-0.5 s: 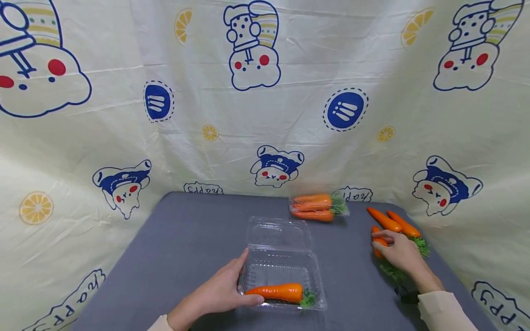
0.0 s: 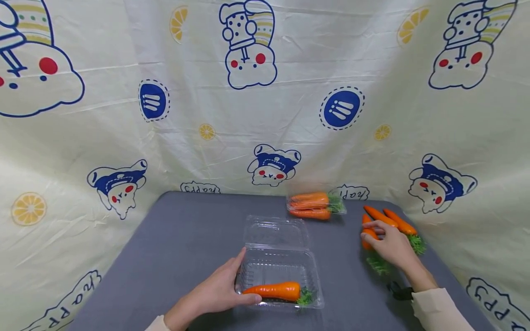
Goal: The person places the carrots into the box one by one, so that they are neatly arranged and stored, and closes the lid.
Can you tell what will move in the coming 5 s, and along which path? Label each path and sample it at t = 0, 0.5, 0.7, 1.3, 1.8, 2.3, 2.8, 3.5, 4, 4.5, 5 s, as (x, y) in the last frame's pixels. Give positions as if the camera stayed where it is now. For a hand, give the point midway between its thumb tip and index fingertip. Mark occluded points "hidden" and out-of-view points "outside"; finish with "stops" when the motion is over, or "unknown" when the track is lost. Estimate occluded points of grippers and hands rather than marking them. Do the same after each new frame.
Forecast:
orange toy carrot with green leaves: (369, 235) (357, 231) (350, 229) (328, 228) (309, 231) (297, 234) (291, 241) (279, 259) (276, 268) (272, 276) (272, 281)
right hand: (368, 228) (356, 225) (349, 224) (330, 227) (312, 227) (300, 228) (296, 232) (288, 259) (287, 270) (288, 275) (290, 275)

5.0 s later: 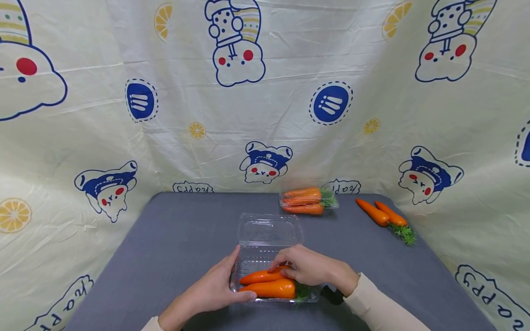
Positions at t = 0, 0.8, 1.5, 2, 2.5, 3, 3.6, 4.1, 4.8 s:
orange toy carrot with green leaves: (374, 212) (374, 212) (374, 212) (374, 212) (374, 212) (370, 211) (369, 213) (364, 218) (364, 219)
right hand: (283, 271) (290, 253) (320, 227) (342, 215) (361, 211) (373, 213) (376, 218) (373, 221) (373, 221)

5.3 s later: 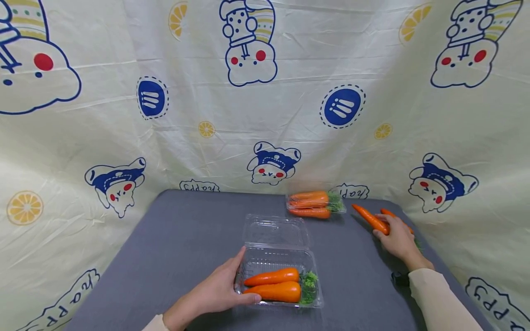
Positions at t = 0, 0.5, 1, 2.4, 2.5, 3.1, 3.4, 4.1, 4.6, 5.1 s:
orange toy carrot with green leaves: (373, 221) (375, 212) (370, 210) (319, 217) (314, 218) (288, 222) (283, 240) (278, 259) (272, 266) (274, 265)
right hand: (382, 222) (382, 215) (375, 212) (327, 218) (323, 220) (297, 224) (291, 241) (292, 259) (295, 261) (297, 257)

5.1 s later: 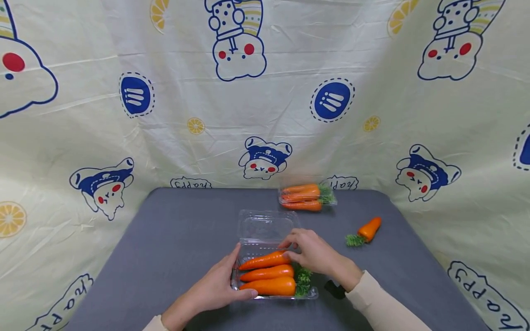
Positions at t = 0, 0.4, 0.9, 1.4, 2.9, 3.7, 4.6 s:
right hand: (291, 251) (298, 245) (318, 233) (343, 221) (378, 220) (366, 224) (367, 220)

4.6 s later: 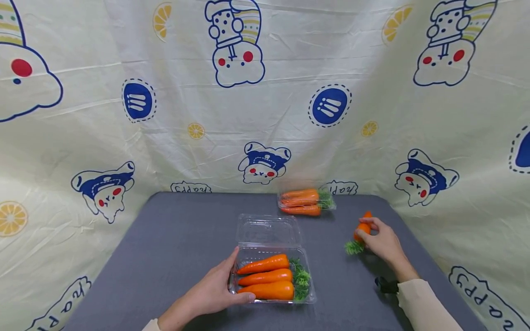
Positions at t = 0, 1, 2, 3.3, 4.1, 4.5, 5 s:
orange toy carrot with green leaves: (364, 229) (342, 218) (311, 223) (288, 242) (274, 257) (271, 264) (267, 265)
right hand: (366, 224) (345, 215) (313, 224) (295, 242) (289, 259) (287, 266) (285, 263)

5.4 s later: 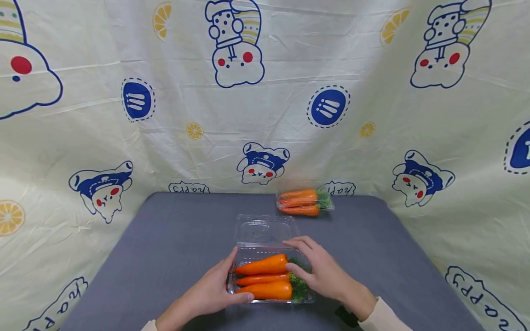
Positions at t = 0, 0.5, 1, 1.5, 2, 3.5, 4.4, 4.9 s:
left hand: (255, 266) (255, 265) (246, 247) (248, 249) (247, 248) (244, 250) (243, 274) (244, 279)
right hand: (292, 251) (314, 244) (311, 250) (312, 251) (312, 249) (316, 253) (317, 272) (316, 295)

